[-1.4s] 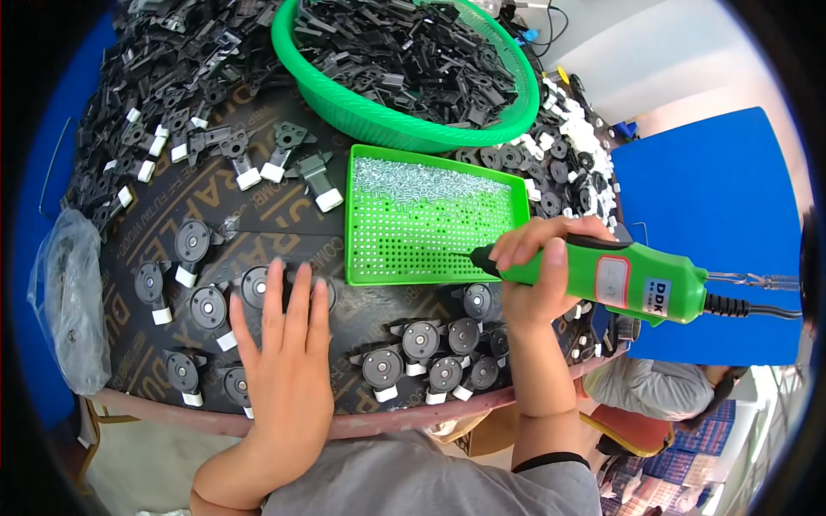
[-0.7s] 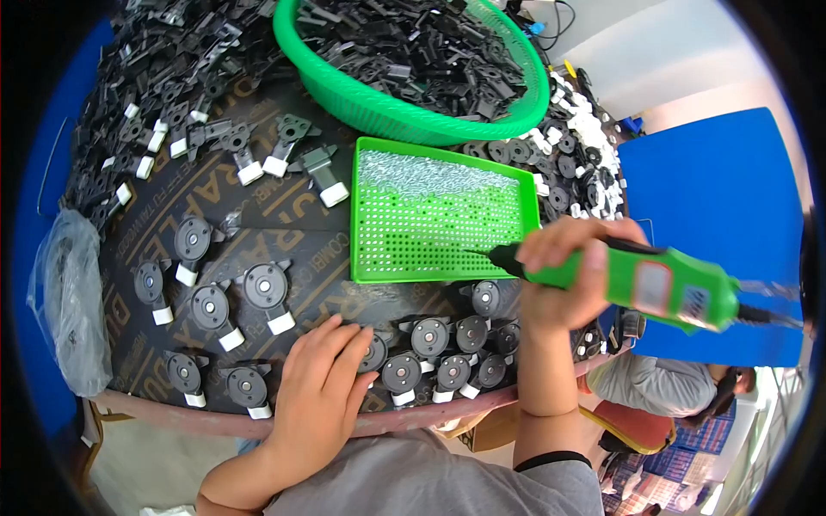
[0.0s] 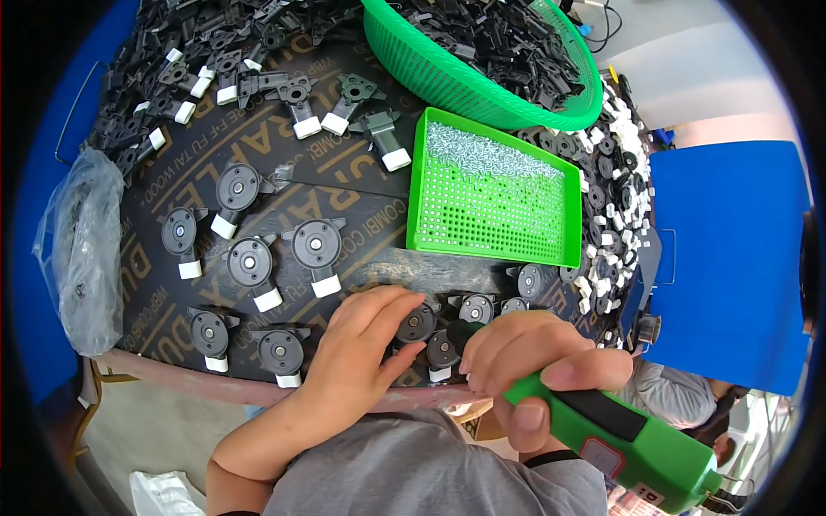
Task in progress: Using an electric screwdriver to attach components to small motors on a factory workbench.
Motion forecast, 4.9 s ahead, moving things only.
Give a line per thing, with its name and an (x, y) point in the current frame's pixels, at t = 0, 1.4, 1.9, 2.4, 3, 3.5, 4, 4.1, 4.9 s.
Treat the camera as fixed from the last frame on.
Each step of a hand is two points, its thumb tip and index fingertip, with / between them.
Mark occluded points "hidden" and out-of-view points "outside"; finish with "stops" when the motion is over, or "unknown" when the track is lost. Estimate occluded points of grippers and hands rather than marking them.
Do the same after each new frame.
green electric screwdriver: (600, 432) (647, 284) (648, 292) (594, 436) (600, 417) (680, 318) (639, 281) (663, 301) (569, 444)
right hand: (506, 418)/(562, 374) (614, 258)/(629, 224) (624, 267)/(639, 230) (524, 455)/(590, 407) (492, 411)/(540, 363) (661, 317)/(678, 270) (608, 261)/(623, 227) (647, 299)/(664, 262) (479, 468)/(520, 437)

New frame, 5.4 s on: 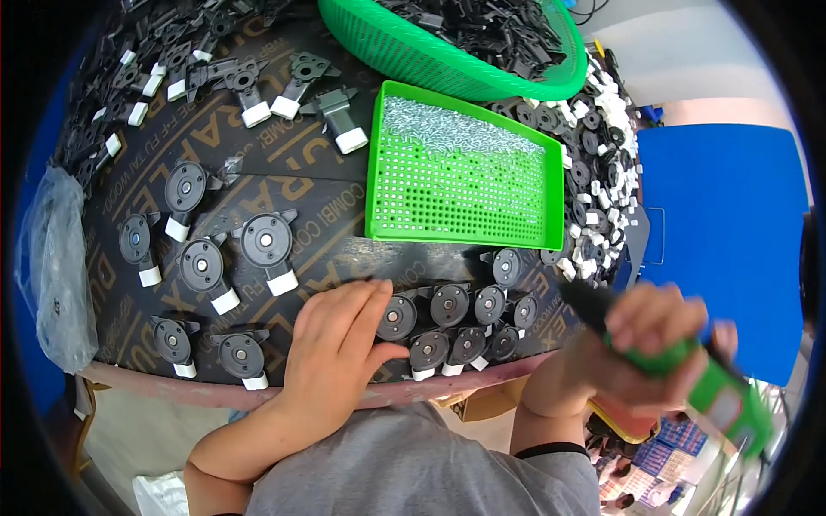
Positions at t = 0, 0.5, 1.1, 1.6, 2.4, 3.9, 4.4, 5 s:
green electric screwdriver: (684, 372) (640, 251) (650, 259) (618, 421) (671, 384) (600, 393) (610, 378) (619, 399)
round black motor with white tab: (396, 316) hidden hidden hidden hidden (429, 314) stops
round black motor with white tab: (266, 240) (266, 240) (266, 240) (266, 240) (266, 240) (393, 293) (393, 294) (391, 287)
left hand: (394, 348)/(387, 288) (445, 343)/(446, 289) (439, 337)/(440, 284) (439, 332)/(448, 280) (407, 317)/(396, 239) (398, 317)/(394, 267) (398, 322)/(394, 268) (404, 328)/(404, 304)
right hand: (699, 371)/(718, 326) (603, 212)/(623, 180) (613, 219)/(636, 189) (551, 427)/(595, 383) (645, 401)/(667, 337) (501, 403)/(560, 337) (542, 419)/(601, 354) (576, 463)/(650, 392)

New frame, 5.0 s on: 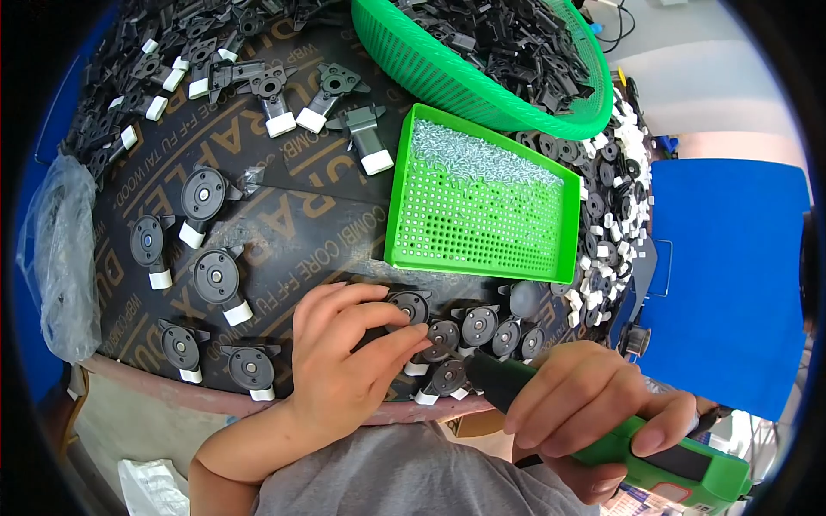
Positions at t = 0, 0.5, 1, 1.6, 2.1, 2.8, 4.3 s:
green electric screwdriver: (619, 441) (631, 449) (611, 427) (658, 402) (621, 323) (591, 455) (656, 430)
left hand: (416, 352)/(419, 330) (418, 355)/(425, 334) (412, 338)/(402, 287) (412, 345)/(399, 291) (416, 349)/(398, 288) (416, 344)/(402, 289) (418, 346)/(403, 283)
right hand: (575, 494)/(648, 438) (587, 497)/(657, 436) (542, 449)/(592, 375) (612, 396)/(646, 332) (561, 295)/(595, 243) (487, 450)/(554, 404) (640, 440)/(687, 375)

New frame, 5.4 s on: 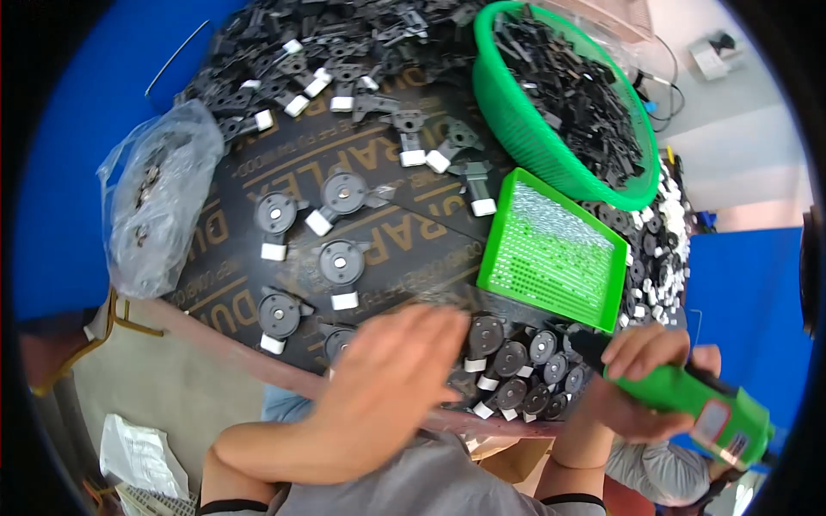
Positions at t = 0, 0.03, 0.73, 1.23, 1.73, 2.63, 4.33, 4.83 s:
green electric screwdriver: (684, 397) (688, 391) (647, 319) (645, 313) (642, 314) (644, 311) (588, 426) (651, 314)
round black motor with white tab: (342, 346) (346, 346) (420, 351) (422, 345) (422, 344) (430, 341) (447, 344) (450, 347)
left hand: (453, 393)/(462, 315) (420, 399)/(433, 318) (406, 379)/(421, 323) (424, 378)/(421, 319) (425, 372)/(421, 318) (439, 364)/(420, 320) (450, 371)/(448, 322) (453, 383)/(447, 322)
right hand: (675, 437)/(693, 350) (686, 418)/(699, 335) (613, 301)/(626, 260) (611, 295)/(625, 255) (616, 295)/(628, 253) (617, 292)/(628, 252) (513, 441)/(558, 379) (623, 298)/(636, 255)

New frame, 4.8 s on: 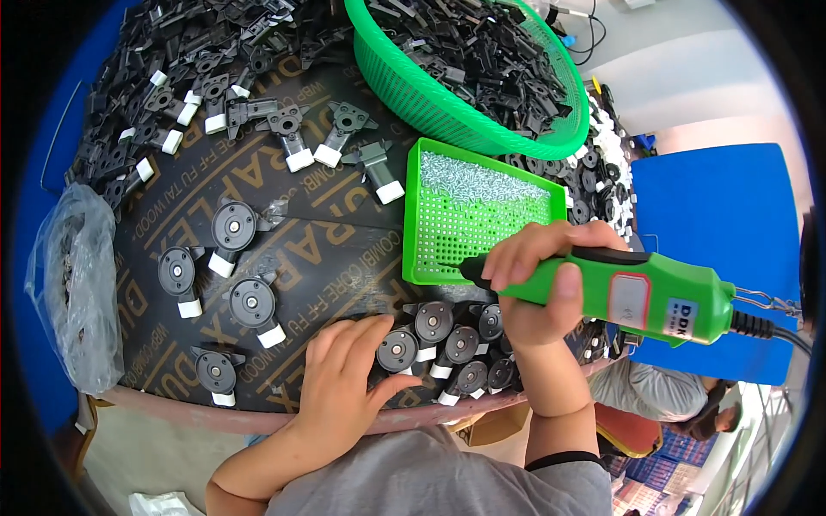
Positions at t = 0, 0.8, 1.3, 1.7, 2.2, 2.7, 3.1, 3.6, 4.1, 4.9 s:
green electric screwdriver: (609, 289) (561, 463) (540, 468) (626, 352) (598, 285) (561, 472) (546, 463) (555, 470) (559, 470) (570, 465)
left hand: (412, 380)/(386, 323) (406, 372)/(385, 324) (404, 373)/(388, 325) (410, 374)/(388, 328) (410, 373)/(387, 328) (408, 372)/(389, 325) (406, 373)/(388, 325) (405, 380)/(398, 366) (402, 378)/(402, 368) (404, 380)/(407, 366)
right hand: (573, 278)/(581, 221) (517, 497)/(562, 434) (453, 491)/(481, 436) (609, 351)/(641, 270) (561, 267)/(579, 212) (513, 494)/(557, 438) (496, 484)/(534, 434) (524, 510)/(574, 463) (534, 508)/(582, 458) (562, 508)/(608, 449)

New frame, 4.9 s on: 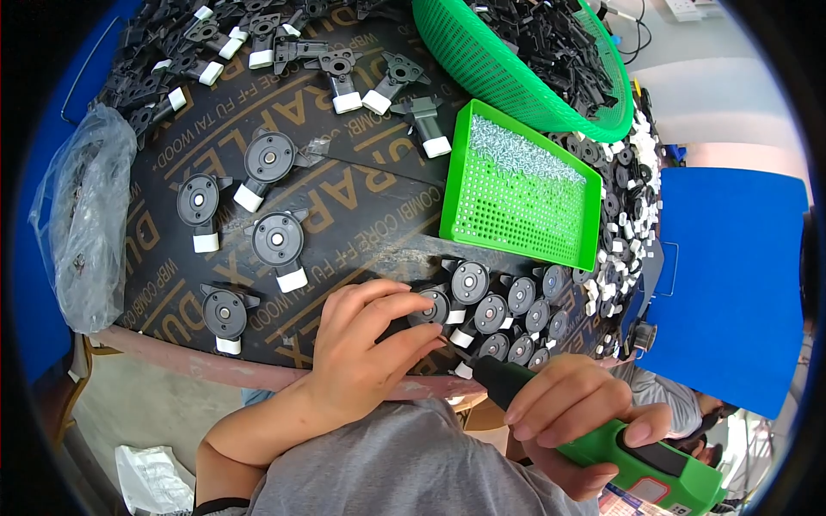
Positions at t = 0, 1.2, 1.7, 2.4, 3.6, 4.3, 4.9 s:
green electric screwdriver: (604, 445) (584, 453) (689, 315) (649, 269) (630, 395) (648, 251) (602, 420)
round black motor with white tab: (430, 308) (429, 309) (448, 315) (448, 315) (448, 315) (448, 315) hidden
round black motor with white tab: (277, 239) (277, 239) (283, 238) (408, 303) stops
left hand: (426, 346)/(433, 329) (430, 339)/(433, 285) (299, 273)/(274, 211) (409, 331)/(406, 277) (416, 333)/(412, 281) (418, 343)/(404, 274) (416, 330)/(412, 277)
right hand: (589, 492)/(643, 429) (517, 468)/(561, 413) (690, 304)/(695, 240) (610, 247)/(616, 196) (538, 405)/(579, 329) (606, 211)/(620, 177) (529, 468)/(581, 365)

